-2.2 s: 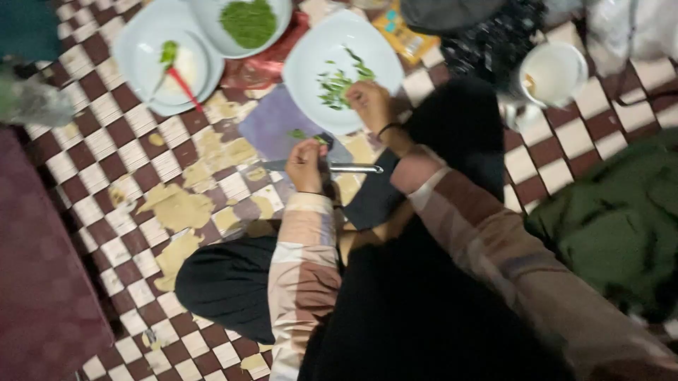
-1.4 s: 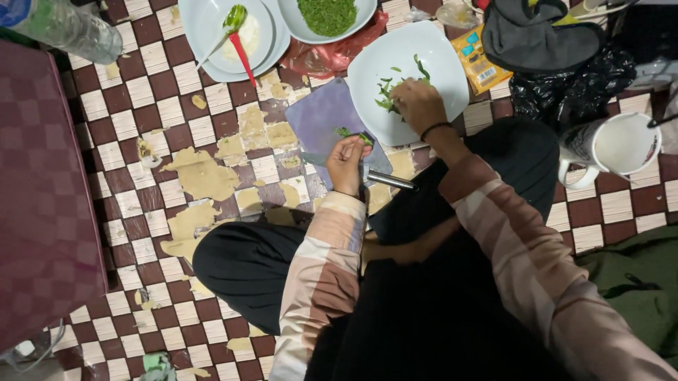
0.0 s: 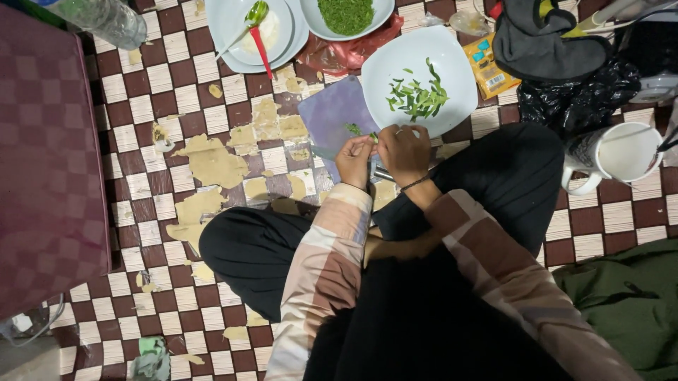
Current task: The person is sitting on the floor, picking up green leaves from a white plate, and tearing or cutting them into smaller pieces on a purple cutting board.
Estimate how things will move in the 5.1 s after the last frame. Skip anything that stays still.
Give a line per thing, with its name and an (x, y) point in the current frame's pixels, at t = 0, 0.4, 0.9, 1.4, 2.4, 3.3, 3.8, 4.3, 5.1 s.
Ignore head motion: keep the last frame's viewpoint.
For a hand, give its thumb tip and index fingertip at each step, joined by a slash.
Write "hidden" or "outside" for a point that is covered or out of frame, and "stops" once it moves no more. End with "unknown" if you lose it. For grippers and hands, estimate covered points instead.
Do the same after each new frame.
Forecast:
right hand: (382, 136)/(388, 131) (377, 143)/(383, 148) (377, 146)/(375, 144) (378, 142)/(382, 136) (417, 101)/(419, 98) (379, 140)/(380, 134) (382, 142)/(384, 134) (385, 137)/(384, 126) (380, 140)/(381, 137)

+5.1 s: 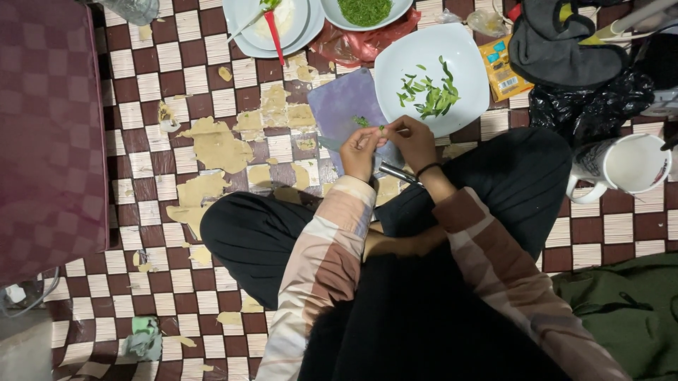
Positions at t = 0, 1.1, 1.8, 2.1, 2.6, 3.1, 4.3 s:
steel kitchen knife: (377, 163) (372, 156) (372, 141) (366, 142) (364, 143) (362, 144) (358, 140)
small bunch of green leaves: (381, 129) (295, 111) hidden hidden hidden hidden hidden
left hand: (378, 133)/(378, 128) (289, 112)/(286, 110) (348, 129)/(349, 133) (345, 129)/(346, 131) (349, 135)/(351, 134) stops
right hand: (387, 134)/(387, 131) (387, 169)/(385, 153) (388, 164)/(379, 144) (381, 167)/(371, 145) (378, 167)/(368, 147) (376, 166)/(368, 147) (373, 163)/(364, 145)

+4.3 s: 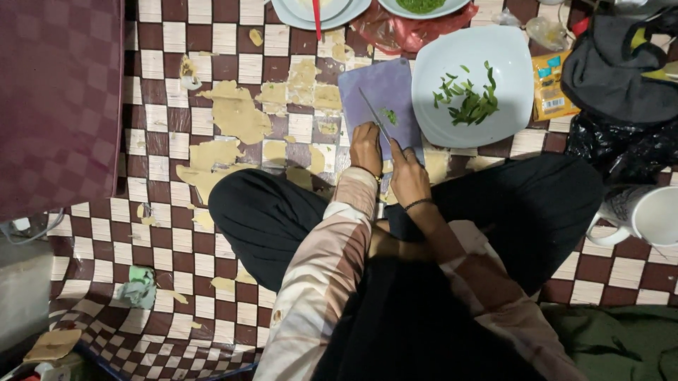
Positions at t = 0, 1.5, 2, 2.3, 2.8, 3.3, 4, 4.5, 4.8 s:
steel kitchen knife: (387, 135) (378, 127) (382, 134) (380, 132) (378, 129) (382, 127) (380, 130) stops

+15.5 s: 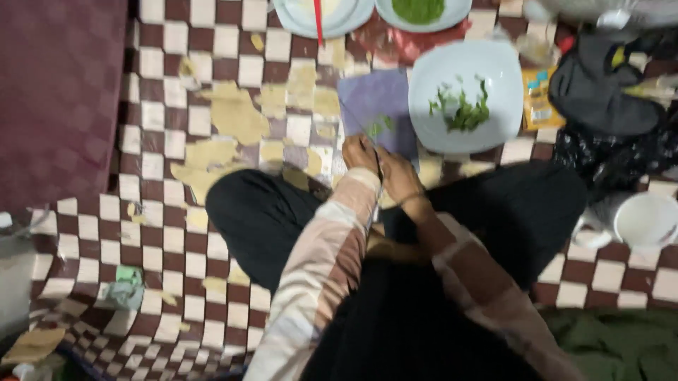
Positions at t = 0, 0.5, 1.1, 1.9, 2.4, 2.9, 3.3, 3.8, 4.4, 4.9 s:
steel kitchen knife: (370, 139) (369, 144) (385, 147) (397, 152) (403, 145) (376, 133) (377, 139) (406, 147) stops
small bunch of green leaves: (373, 130) (376, 115) stops
few green leaf strips: hidden hidden hidden hidden hidden hidden hidden (454, 73) (463, 84) (434, 84)
left hand: (365, 140)/(366, 142) (361, 139)/(356, 136) (356, 138)/(361, 134) (357, 150)/(350, 151) (350, 108)/(344, 115) (441, 66)/(444, 61) (449, 87)/(446, 86) (456, 88)/(457, 70) (460, 91)/(465, 85) (431, 89)/(431, 84)
right hand: (384, 162)/(375, 146) (382, 163)/(374, 145) (393, 164)/(386, 147) (402, 166)/(397, 148) (398, 163)/(394, 146) (397, 164)/(401, 154) (402, 165)/(403, 155) (478, 82)/(490, 84) (472, 87)/(468, 85) (478, 70)/(482, 74)

